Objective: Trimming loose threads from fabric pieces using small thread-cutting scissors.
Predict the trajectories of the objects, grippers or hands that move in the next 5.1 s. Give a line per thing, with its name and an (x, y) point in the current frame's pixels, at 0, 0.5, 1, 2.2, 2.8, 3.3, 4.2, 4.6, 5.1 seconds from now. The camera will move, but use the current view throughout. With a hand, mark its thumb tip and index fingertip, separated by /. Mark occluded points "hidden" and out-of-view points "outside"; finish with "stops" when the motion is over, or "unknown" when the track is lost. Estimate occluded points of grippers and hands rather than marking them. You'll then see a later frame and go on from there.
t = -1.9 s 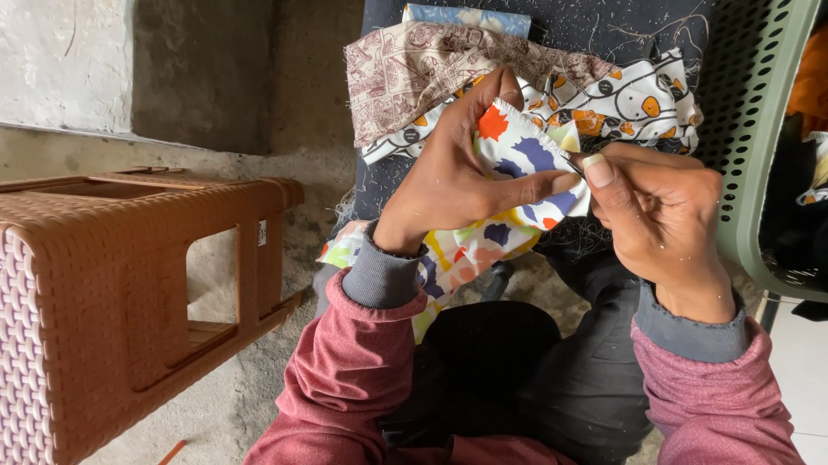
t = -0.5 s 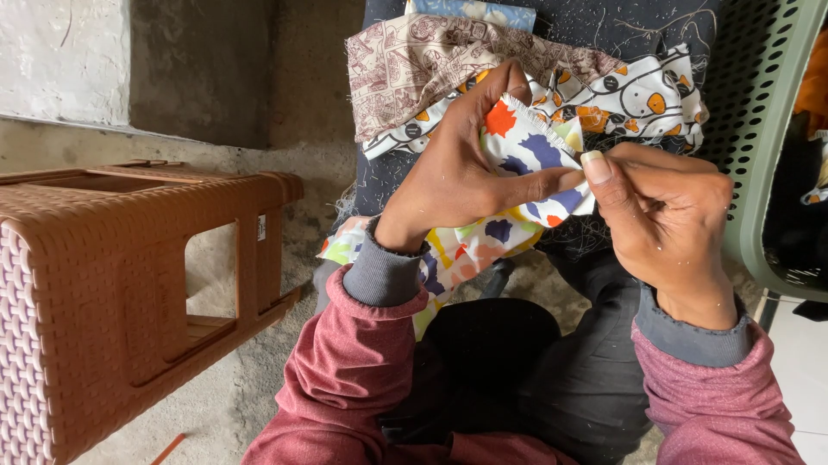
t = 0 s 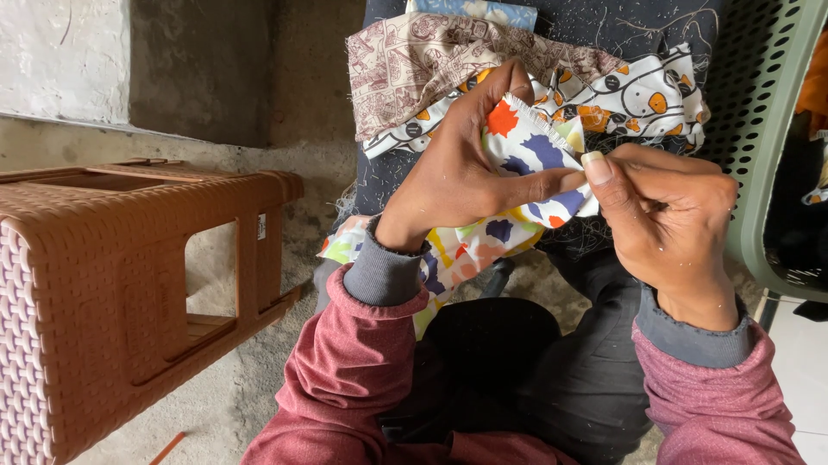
small thread snips: (576, 156) (578, 154) (577, 155) (573, 157) (605, 169) (633, 163) (583, 160) stops
left hand: (581, 175)/(523, 128) (578, 173)/(528, 128) (578, 186)/(535, 124) (580, 189)/(532, 130) (576, 175)/(530, 127) (561, 159)/(506, 112) (583, 180)/(543, 139) (585, 181)/(539, 139) (584, 182)/(529, 133)
right hand: (595, 155)/(646, 226) (592, 151)/(635, 227) (593, 153)/(615, 226) (587, 154)/(570, 197) (575, 180)/(588, 150) (585, 165)/(604, 166) (602, 156)/(620, 221) (596, 151)/(624, 231) (599, 149)/(625, 231)

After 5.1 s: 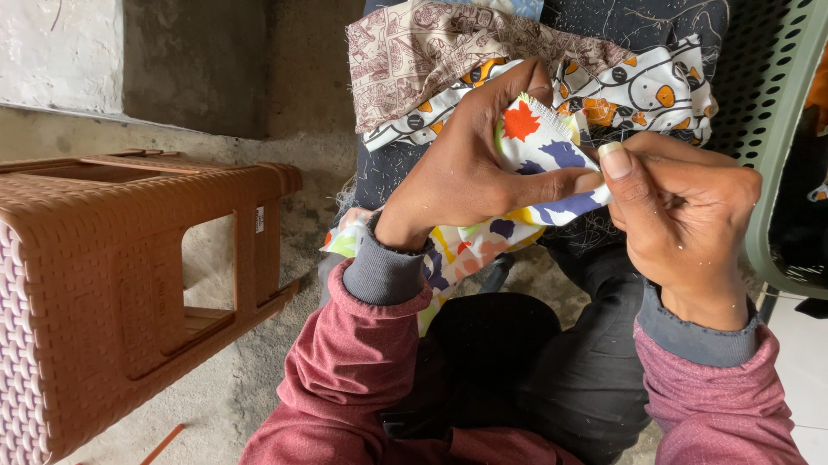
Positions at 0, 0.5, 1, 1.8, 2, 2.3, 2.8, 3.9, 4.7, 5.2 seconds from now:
white fabric with multicolored abstract print: (515, 225) (514, 225) (512, 222) (506, 208) (507, 208) (510, 215) stops
small thread snips: (590, 151) (588, 150) (589, 149) (668, 150) (644, 152) (592, 155) (585, 152) (579, 151) (584, 153) (638, 169)
left hand: (595, 178)/(539, 126) (593, 179)/(541, 120) (594, 174)/(541, 122) (562, 137)/(508, 100) (573, 143)/(501, 108) (582, 168)/(527, 117) (587, 179)/(519, 118) (585, 181)/(519, 116) (585, 186)/(525, 119) (578, 158)/(513, 106)
right hand: (610, 143)/(634, 228) (605, 143)/(626, 223) (607, 140)/(631, 221) (605, 153)/(621, 138) (603, 158)/(612, 138) (616, 154)/(637, 211) (599, 150)/(632, 221) (599, 148)/(629, 225) (600, 152)/(634, 223) (580, 177)/(604, 153)

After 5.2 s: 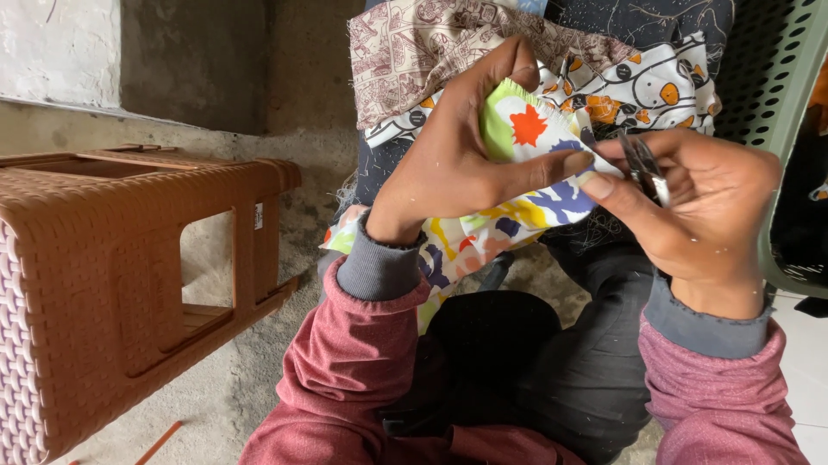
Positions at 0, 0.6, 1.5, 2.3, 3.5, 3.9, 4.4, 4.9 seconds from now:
white fabric with multicolored abstract print: (514, 213) (542, 238) (556, 235) (562, 204) (559, 211) (578, 278) (626, 233) (602, 222)
small thread snips: (644, 168) (747, 180) outside (766, 172) (747, 155) (767, 246) (797, 241) (813, 157)
left hand: (587, 156)/(522, 103) (602, 186)/(532, 139) (510, 246)/(507, 203) (606, 113)/(604, 97) (644, 245)/(623, 117) (655, 252)/(653, 253) (733, 286)/(705, 242) (686, 122)/(681, 137)
right hand: (585, 176)/(609, 152) (682, 181)/(685, 174) (821, 128)/outside (688, 179)/(702, 155) (676, 170)/(674, 183) (706, 274)/(664, 273) (726, 253)/(717, 265) (740, 160)/(723, 153)

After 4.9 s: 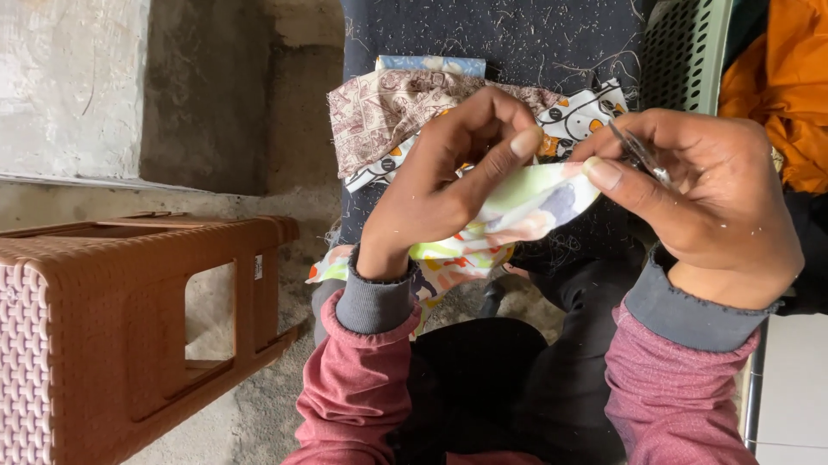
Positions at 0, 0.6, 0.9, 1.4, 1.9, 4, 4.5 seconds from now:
white fabric with multicolored abstract print: (505, 217) (494, 215) (527, 235) (518, 231) (562, 230) (534, 190) (556, 201)
small thread snips: (640, 156) (652, 194) (651, 193) (669, 188) (754, 191) hidden hidden
left hand: (528, 138)/(535, 149) (515, 134)/(507, 64) (561, 195)/(536, 205) (544, 203)/(562, 173) (524, 215)/(514, 209) (454, 195)/(429, 197) (459, 197)/(437, 189)
right hand: (594, 164)/(587, 161) (601, 205)/(606, 211) (605, 205)/(600, 206) (620, 202)/(621, 208) (705, 211)/(700, 209) unknown

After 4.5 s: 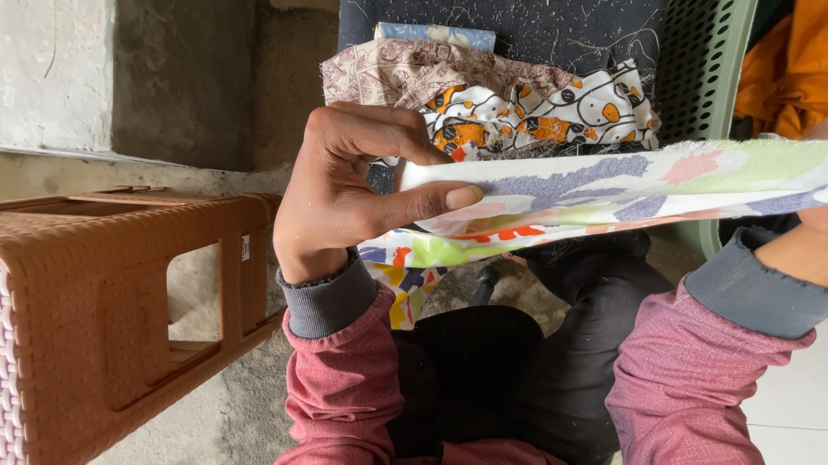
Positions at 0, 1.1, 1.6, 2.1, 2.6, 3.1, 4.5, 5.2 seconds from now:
white fabric with multicolored abstract print: (569, 196) (565, 183) (559, 190) (556, 154) (567, 207) (528, 188) (551, 152) (543, 167)
small thread snips: hidden hidden hidden hidden (795, 117) (720, 157) (727, 131) (747, 171)
left hand: (479, 199)/(452, 188) (452, 208)/(435, 203) (446, 203)/(431, 200) (397, 84)/(396, 111) (551, 189)/(557, 169) (604, 203)/(616, 149) (647, 197)/(640, 155) (651, 215)/(651, 190)
right hand: (746, 124)/(762, 90) (743, 99)/(763, 59) unknown

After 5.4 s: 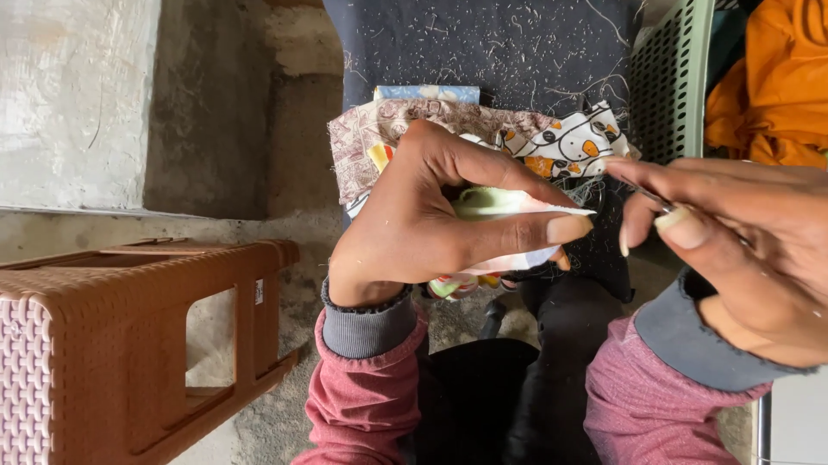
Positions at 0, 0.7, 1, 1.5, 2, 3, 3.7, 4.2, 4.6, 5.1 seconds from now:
small thread snips: (657, 200) (616, 230) (619, 241) (617, 237) (610, 237) (606, 227) stops
left hand: (575, 232)/(577, 216) (579, 240)/(570, 254) (580, 245)/(574, 252) (575, 241)/(584, 242) (573, 241)/(579, 245) (567, 233)/(582, 233) (565, 231)/(579, 232) (565, 231)/(577, 230) (566, 230)/(575, 234) (562, 229)/(579, 226)
right hand: (671, 220)/(620, 159) (651, 235)/(602, 205) (651, 244)/(601, 222) (648, 238)/(597, 223) (642, 235)/(591, 223) (636, 221)/(618, 268) (632, 219)/(634, 282) (629, 207)/(630, 275) (635, 205)/(630, 275) (632, 200)/(631, 277)

